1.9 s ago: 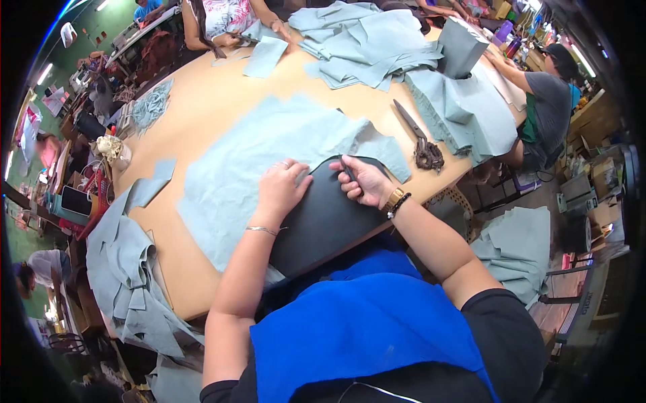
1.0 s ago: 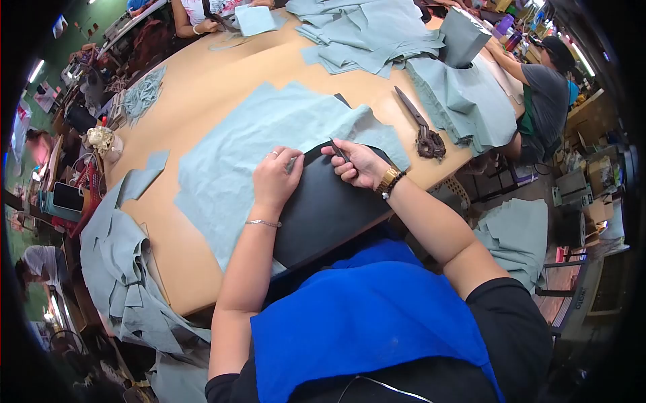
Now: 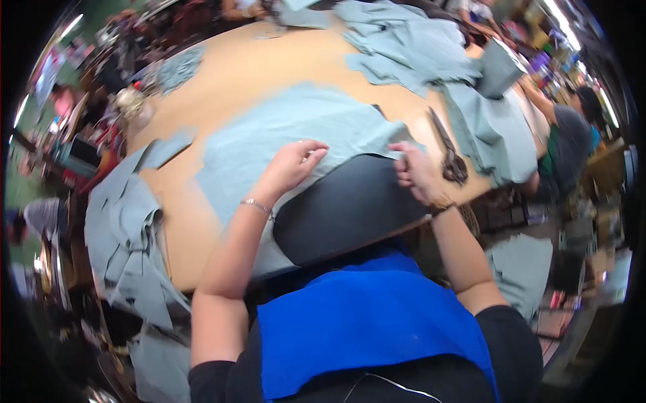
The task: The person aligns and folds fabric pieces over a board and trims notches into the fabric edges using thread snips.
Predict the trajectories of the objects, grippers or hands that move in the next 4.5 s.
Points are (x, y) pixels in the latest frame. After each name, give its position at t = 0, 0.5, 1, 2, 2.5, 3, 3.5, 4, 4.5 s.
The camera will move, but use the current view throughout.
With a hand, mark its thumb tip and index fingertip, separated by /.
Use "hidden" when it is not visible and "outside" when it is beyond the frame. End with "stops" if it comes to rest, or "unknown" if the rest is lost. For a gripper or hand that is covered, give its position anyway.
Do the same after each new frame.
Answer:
light blue fabric piece: (278, 136) (258, 168) (263, 189) (303, 202) (305, 205) (297, 203) (291, 201) (294, 204) (341, 196)
black thread snips: (406, 161) (431, 144) stops
left hand: (325, 156)/(325, 150) (277, 119)/(243, 112) (294, 244)/(260, 209) (326, 163)/(332, 159) (323, 168)/(330, 167) (301, 159)/(308, 157) (302, 155)/(308, 151) (277, 152)/(277, 140) (329, 220)/(320, 180)
right hand: (402, 144)/(391, 150) (338, 205)/(344, 171) (398, 148)/(396, 146) (360, 161)/(355, 158) (363, 173)/(350, 164) (350, 177)/(338, 164) (337, 166)/(318, 155) (368, 194)/(372, 183) (360, 156)/(359, 146)

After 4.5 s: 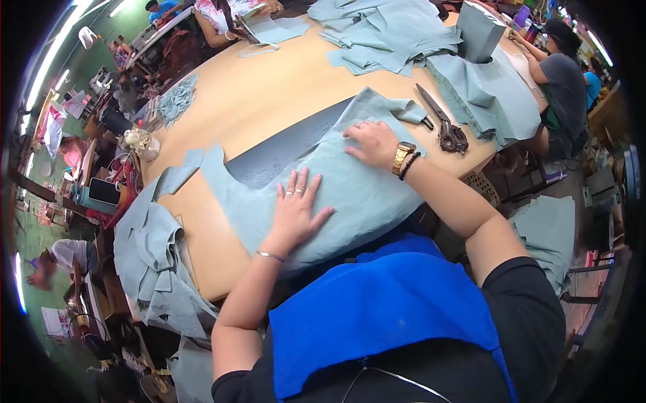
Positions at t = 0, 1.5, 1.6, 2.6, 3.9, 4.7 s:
light blue fabric piece: (341, 186) (339, 207) (338, 210) (334, 201) (331, 210) (180, 392)
left hand: (332, 210)/(318, 175) (296, 203)/(297, 195) (291, 209)/(293, 201) (271, 220)/(276, 213) (252, 242)/(238, 240) unknown
right hand: (353, 145)/(349, 136) (320, 203)/(312, 175) (319, 214)/(308, 182) (305, 237)/(287, 207) (321, 238)/(299, 198) (318, 193)/(306, 177)

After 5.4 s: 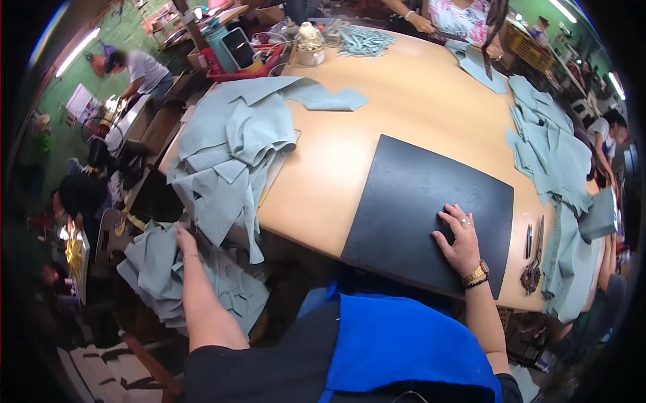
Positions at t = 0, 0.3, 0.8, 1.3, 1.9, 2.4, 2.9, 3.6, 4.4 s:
light blue fabric piece: (167, 267) (230, 290) stops
light blue fabric piece: (234, 119) (234, 119) (237, 115) (346, 130) (418, 149) (467, 171) (471, 179) (425, 178) (413, 182)
black thread snips: (529, 242) (529, 242) (529, 242) (529, 242) (529, 242) (529, 242) (529, 242) (529, 242) (562, 236)
pile of light blue fabric pieces: (230, 156) (230, 156) (230, 156) (304, 163) (303, 150) (281, 130) (285, 140) stops
left hand: (173, 217)/(176, 222) (244, 116)/(240, 104) (338, 102)/(336, 96) (462, 172)/(465, 161) (312, 155)/(325, 130) (299, 138)/(279, 112) (374, 160)/(409, 166) (392, 185)/(382, 163) (357, 195)/(357, 186)
right hand: (437, 234)/(442, 216) (436, 233)/(443, 215) (440, 230)/(445, 217) (446, 225)/(465, 201) (481, 206)/(471, 203) (567, 227)/(566, 212) (414, 195)/(406, 178) (531, 241)/(537, 232) (553, 218)/(559, 220)

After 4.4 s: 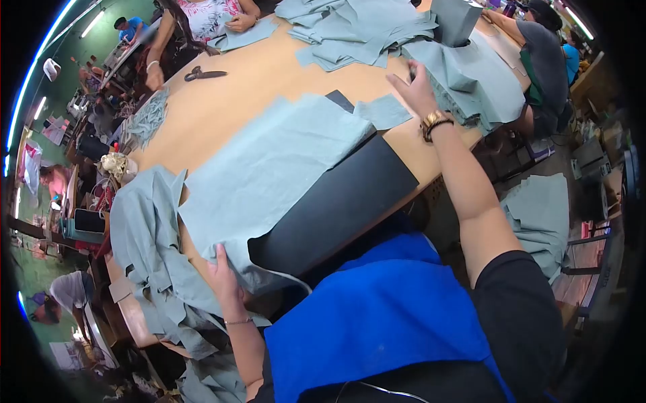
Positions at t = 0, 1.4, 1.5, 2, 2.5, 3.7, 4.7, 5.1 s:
light blue fabric piece: (273, 171) (264, 159) (264, 161) (262, 163) (262, 162) (231, 186) (229, 182) (222, 187)
black thread snips: (412, 74) (285, 212) (284, 213) (290, 216) (283, 219) (303, 170) (289, 167) (289, 171)
left hand: (219, 246)/(218, 237) (249, 223)/(234, 212) (250, 223)/(234, 212) (249, 223)/(233, 213) (249, 223)/(234, 212) (276, 191)/(268, 180) (272, 174)/(267, 174) (272, 175)/(269, 176)
right hand: (389, 71)/(403, 63) (273, 204)/(275, 222) (274, 204)/(275, 222) (277, 208)/(281, 225) (273, 210)/(278, 227) (304, 157)/(299, 163) (292, 152)/(287, 167) (290, 152)/(288, 169)

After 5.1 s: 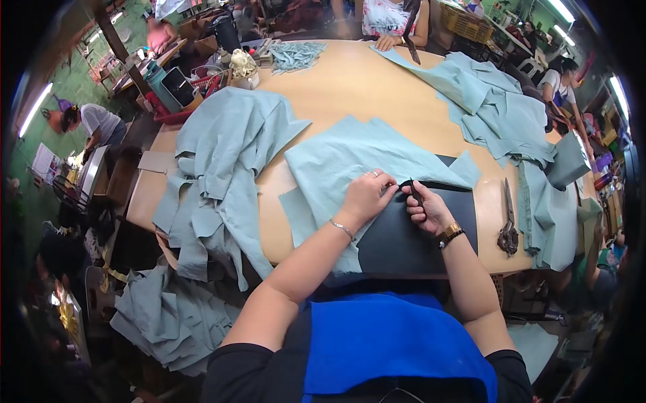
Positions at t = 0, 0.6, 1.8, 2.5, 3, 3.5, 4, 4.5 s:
light blue fabric piece: (348, 163) (361, 168) (369, 222) (380, 217) (379, 222) (371, 216) (366, 215) (371, 220)
black thread snips: (416, 195) (456, 205) hidden (498, 203) stops
left hand: (395, 187)/(391, 185) (378, 213)/(384, 185) (408, 232)/(412, 196) (417, 201)/(421, 199) (404, 198)/(414, 202) (391, 186)/(400, 188) (391, 183)/(399, 184) (366, 170)/(369, 157)
right hand: (416, 181)/(406, 191) (457, 189)/(448, 196) (481, 198)/(478, 192) (441, 206)/(438, 204) (439, 219)/(432, 208) (429, 218)/(423, 203) (416, 210)/(410, 194) (442, 233)/(446, 228)

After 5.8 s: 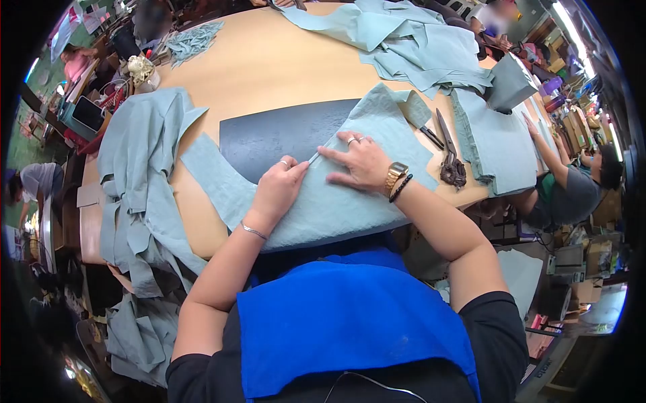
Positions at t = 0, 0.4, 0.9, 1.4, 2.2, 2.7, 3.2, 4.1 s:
light blue fabric piece: (338, 191) (334, 193) (334, 198) (339, 192) (332, 185) (311, 194) (160, 270) (141, 343)
left hand: (303, 172)/(306, 165) (303, 173)/(306, 165) (286, 190)/(289, 184) (266, 196)/(270, 192) (241, 199)/(246, 199) (240, 235)/(220, 233) (77, 304)/(82, 289) (150, 304)/(148, 313)
right hand: (332, 170)/(326, 146) (320, 175)/(317, 150) (313, 193)/(313, 157) (296, 215)/(289, 182) (284, 236)/(265, 193) (298, 223)/(297, 172) (312, 175)/(304, 150) (308, 175)/(305, 159)

